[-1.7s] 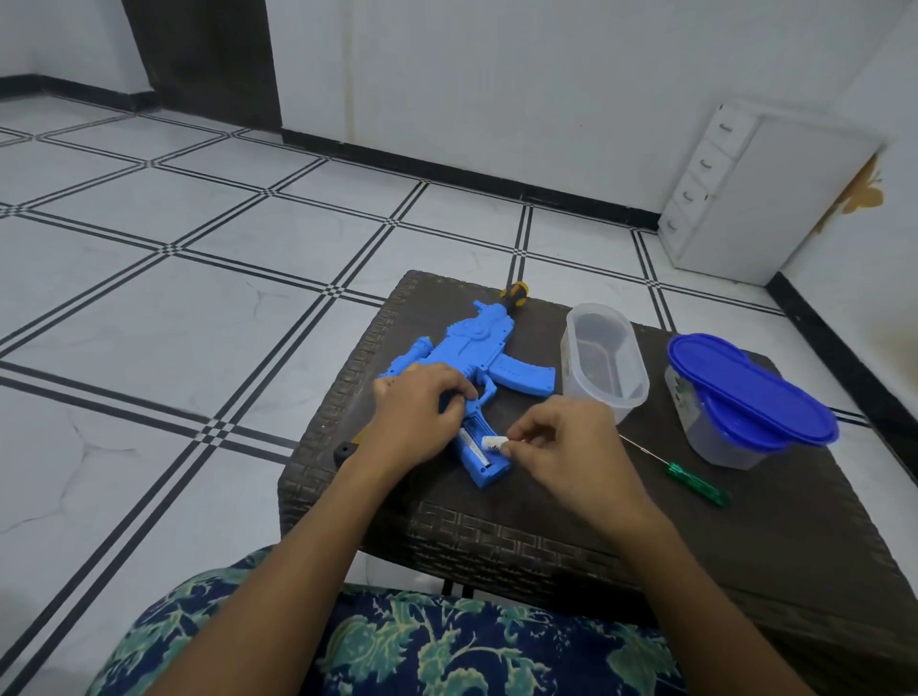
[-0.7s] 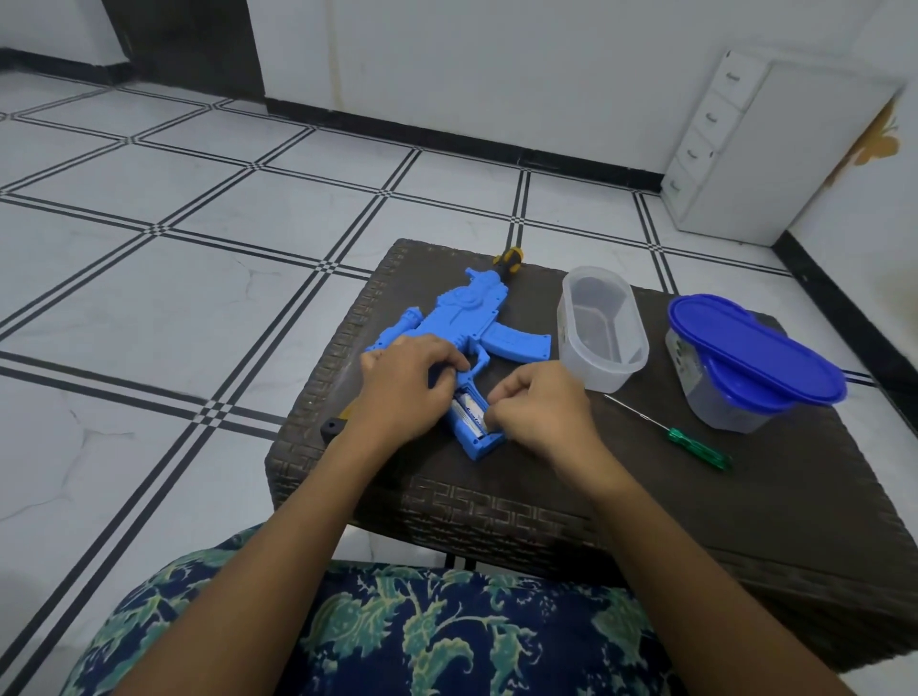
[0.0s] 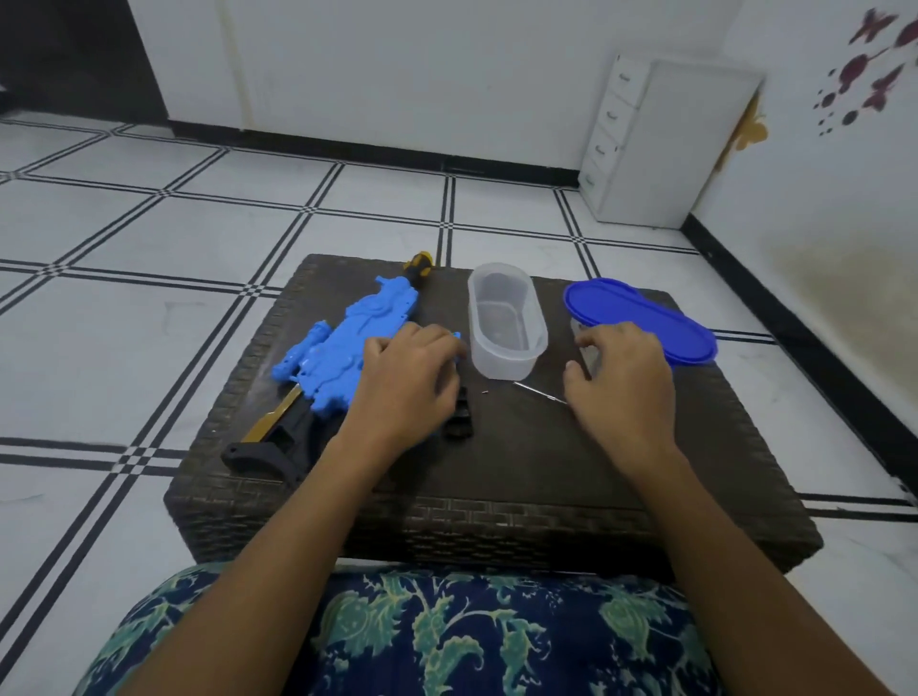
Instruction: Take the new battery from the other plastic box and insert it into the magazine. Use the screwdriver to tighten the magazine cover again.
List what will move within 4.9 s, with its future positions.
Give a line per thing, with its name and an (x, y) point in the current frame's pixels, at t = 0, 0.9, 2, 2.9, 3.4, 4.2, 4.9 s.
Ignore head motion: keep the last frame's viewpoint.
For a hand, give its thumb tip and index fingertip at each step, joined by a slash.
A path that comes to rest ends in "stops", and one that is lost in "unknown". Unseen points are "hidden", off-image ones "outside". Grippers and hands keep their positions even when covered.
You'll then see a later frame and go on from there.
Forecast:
blue oval lid: (643, 317) (643, 334) (507, 300) (509, 305) (509, 301) (501, 314) (500, 321)
left hand: (447, 364)/(465, 355) (614, 381)/(624, 369) (477, 313)/(475, 317) (479, 320)/(482, 333) (491, 314)/(467, 285) (485, 287)/(482, 265) (479, 295)/(479, 282)
right hand: (574, 360)/(581, 337) (690, 379)/(673, 363) (542, 309)/(533, 339) (538, 323)/(543, 329) (534, 318)/(539, 293) (501, 279)/(509, 259) (497, 290)/(501, 279)

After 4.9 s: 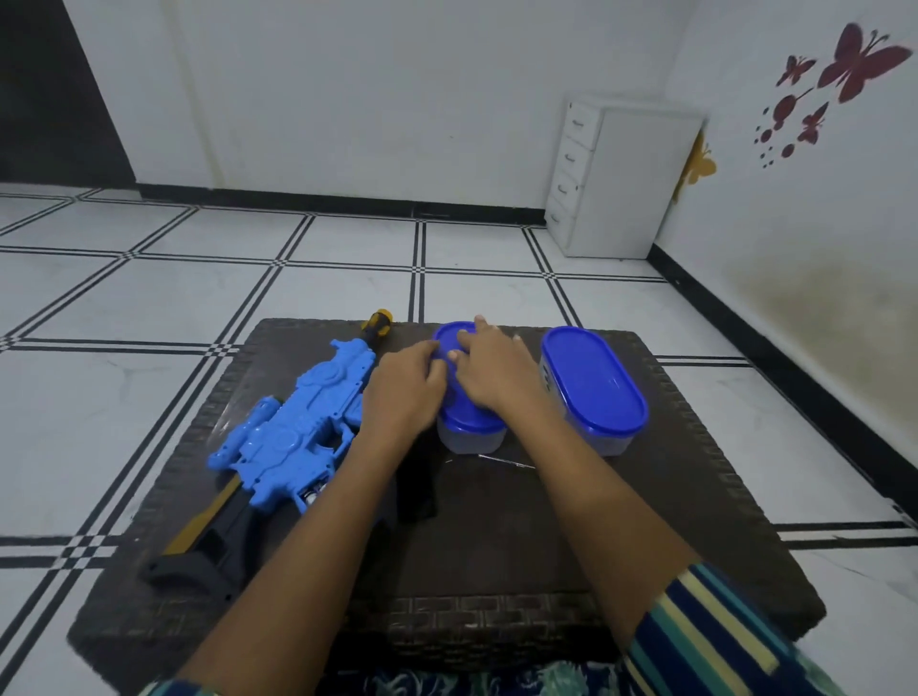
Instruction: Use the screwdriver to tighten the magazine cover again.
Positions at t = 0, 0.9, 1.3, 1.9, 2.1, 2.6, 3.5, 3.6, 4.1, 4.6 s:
blue oval lid: (462, 379) (478, 365) stops
black battery cover: (417, 489) (417, 489) (409, 478) (403, 466) (408, 488) (348, 501) (350, 513) (354, 517) (344, 505) (344, 502)
left hand: (436, 356)/(437, 340) (326, 435)/(334, 420) (295, 506)/(308, 473) (319, 482)/(333, 456) (328, 473)/(342, 452) (317, 511)/(342, 442) (327, 499)/(338, 439) (330, 505)/(339, 439) (357, 530)/(343, 445) (358, 529)/(341, 438)
right hand: (456, 348)/(462, 334) (468, 404)/(471, 382) (401, 488)/(413, 471) (380, 469)/(418, 448) (374, 453)/(402, 437) (354, 497)/(361, 474) (323, 548)/(333, 489) (329, 549)/(328, 484) (369, 519)/(350, 472) (371, 515)/(355, 479)

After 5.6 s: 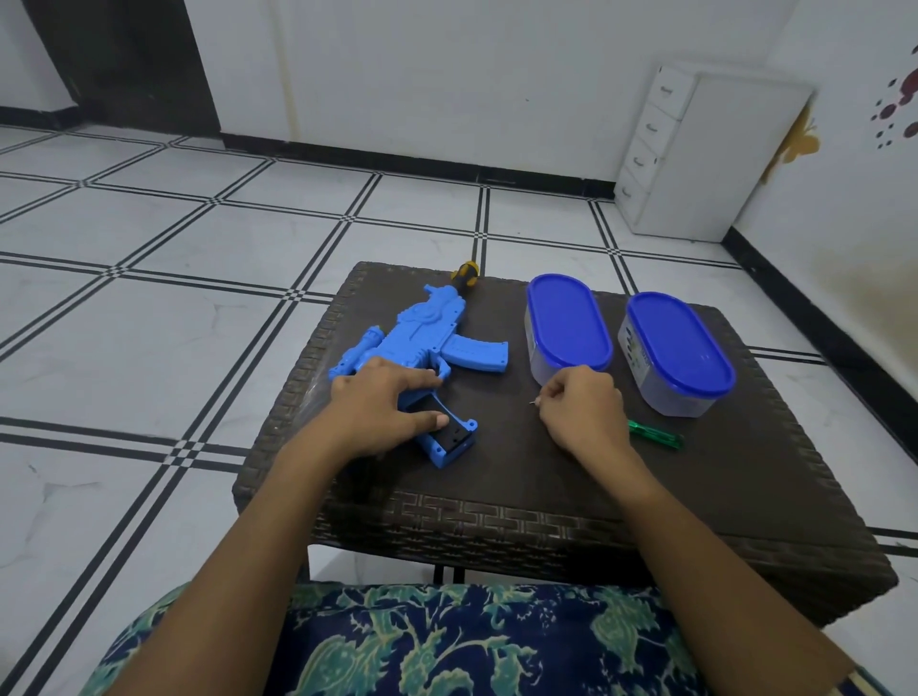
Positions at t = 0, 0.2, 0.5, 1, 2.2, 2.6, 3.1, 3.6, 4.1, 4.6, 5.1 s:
tiny metal screw: (534, 403) (533, 402) (533, 405) (484, 405) (441, 424) (441, 426) (437, 427) (440, 426) (463, 421) (453, 439) hidden
right hand: (545, 395)/(544, 398) (538, 395)/(537, 392) (534, 404)/(538, 397) (483, 412)/(483, 404) (464, 433)/(446, 435) (463, 432)/(443, 436) (462, 437)/(436, 436) (462, 438)/(445, 436) (479, 427)/(459, 423) (468, 436)/(446, 439) (516, 414)/(506, 408)

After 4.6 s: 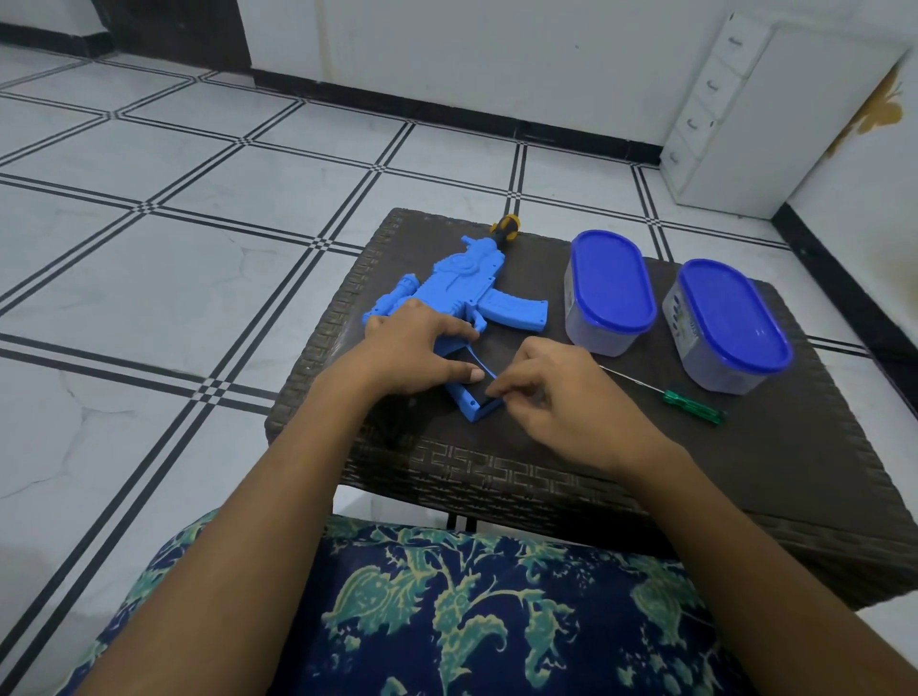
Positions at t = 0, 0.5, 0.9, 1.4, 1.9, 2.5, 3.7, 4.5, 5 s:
green-handled screwdriver: (673, 399) (673, 399) (675, 398) (613, 395) (606, 391) (557, 332) (546, 340) (544, 340) (543, 332)
left hand: (484, 373)/(479, 329) (485, 366)/(480, 328) (499, 356)/(487, 338) (501, 351)/(486, 337) (497, 361)/(494, 344) (476, 371)/(498, 347) (472, 380)/(496, 354) stops
right hand: (505, 391)/(482, 392) (556, 374)/(545, 366) (622, 390)/(623, 373) (614, 390)/(595, 379) (593, 398)/(602, 390) (547, 345)/(538, 321) (547, 303)/(538, 321) (541, 307)/(536, 321) (527, 315)/(531, 309)

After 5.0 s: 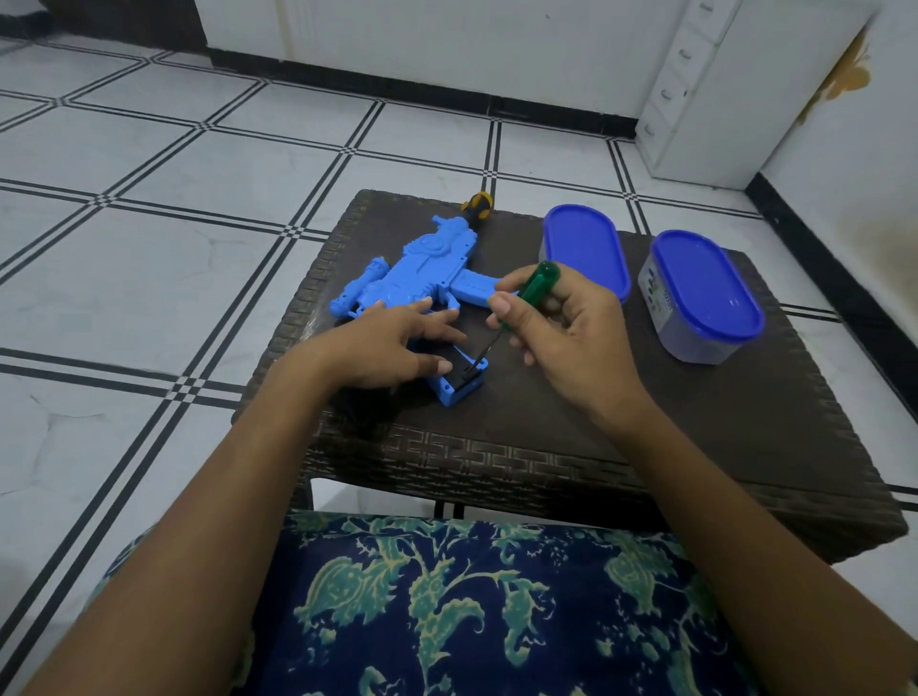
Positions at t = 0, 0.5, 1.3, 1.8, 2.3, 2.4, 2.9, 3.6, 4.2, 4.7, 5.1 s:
green-handled screwdriver: (514, 313) (479, 297) (494, 308) (502, 301) (504, 306) (504, 307) (499, 304) (503, 304) (571, 278) (530, 364) (535, 372)
left hand: (448, 366)/(470, 338) (453, 360)/(476, 330) (467, 376)/(471, 338) (473, 380)/(473, 341) (467, 378)/(471, 336) (467, 377)/(471, 335) (467, 377)/(471, 338) (467, 378)/(471, 335) (462, 400)/(472, 339) (482, 397)/(478, 346) (493, 336)/(477, 352)
right hand: (497, 296)/(501, 289) (454, 281)/(457, 232) (504, 275)/(490, 222) (503, 278)/(503, 228) (509, 277)/(516, 219) (501, 282)/(514, 225) (503, 290)/(515, 226) (499, 292)/(515, 232) (540, 275)/(569, 258) (524, 376)/(527, 342) (519, 380)/(533, 358)

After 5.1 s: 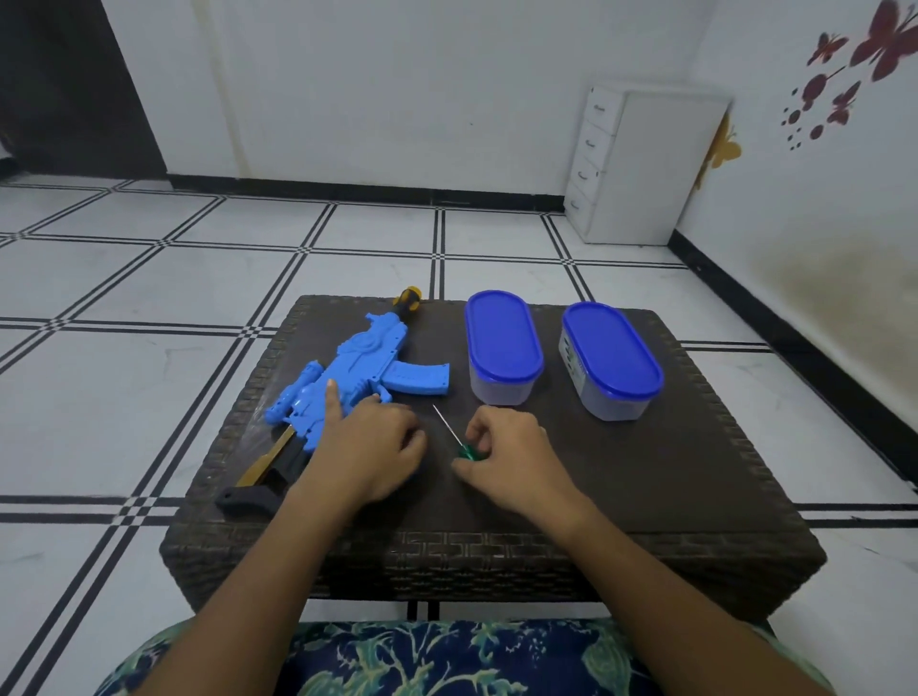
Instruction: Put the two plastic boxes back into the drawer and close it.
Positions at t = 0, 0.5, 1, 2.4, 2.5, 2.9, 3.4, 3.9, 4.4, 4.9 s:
blue oval lid: (503, 334) (503, 334) (508, 333) (549, 381) (547, 376) (534, 369) (541, 379) (539, 375) (534, 374) (524, 372)
clear plastic box: (502, 385) (502, 385) (506, 383) (545, 440) (542, 434) (542, 425) (540, 439) (541, 435) (533, 435) (522, 438)
labelled plastic box with blue lid: (610, 360) (610, 360) (610, 360) (610, 360) (610, 360) (610, 360) (614, 357) (614, 380) (625, 386) (610, 390)
green-handled screwdriver: (468, 451) (479, 415) (443, 393) (487, 403) (489, 404) (490, 404) (488, 382) (487, 379) (490, 355) hidden
left hand: (424, 421)/(414, 437) (471, 374)/(458, 405) (441, 355)/(456, 386) (525, 358)/(508, 375) (534, 353)/(511, 373) (526, 359)/(505, 371) (532, 361)/(513, 375) (531, 357)/(512, 370) (529, 356)/(514, 367) (512, 351)/(499, 357)
right hand: (453, 460)/(464, 437) (478, 423)/(483, 413) (501, 383)/(525, 348) (561, 436)/(568, 403) (560, 430)/(567, 398) (540, 420)/(552, 392) (633, 356)/(631, 377) (650, 378)/(647, 387) (653, 409)/(665, 401) (611, 373)/(615, 356)

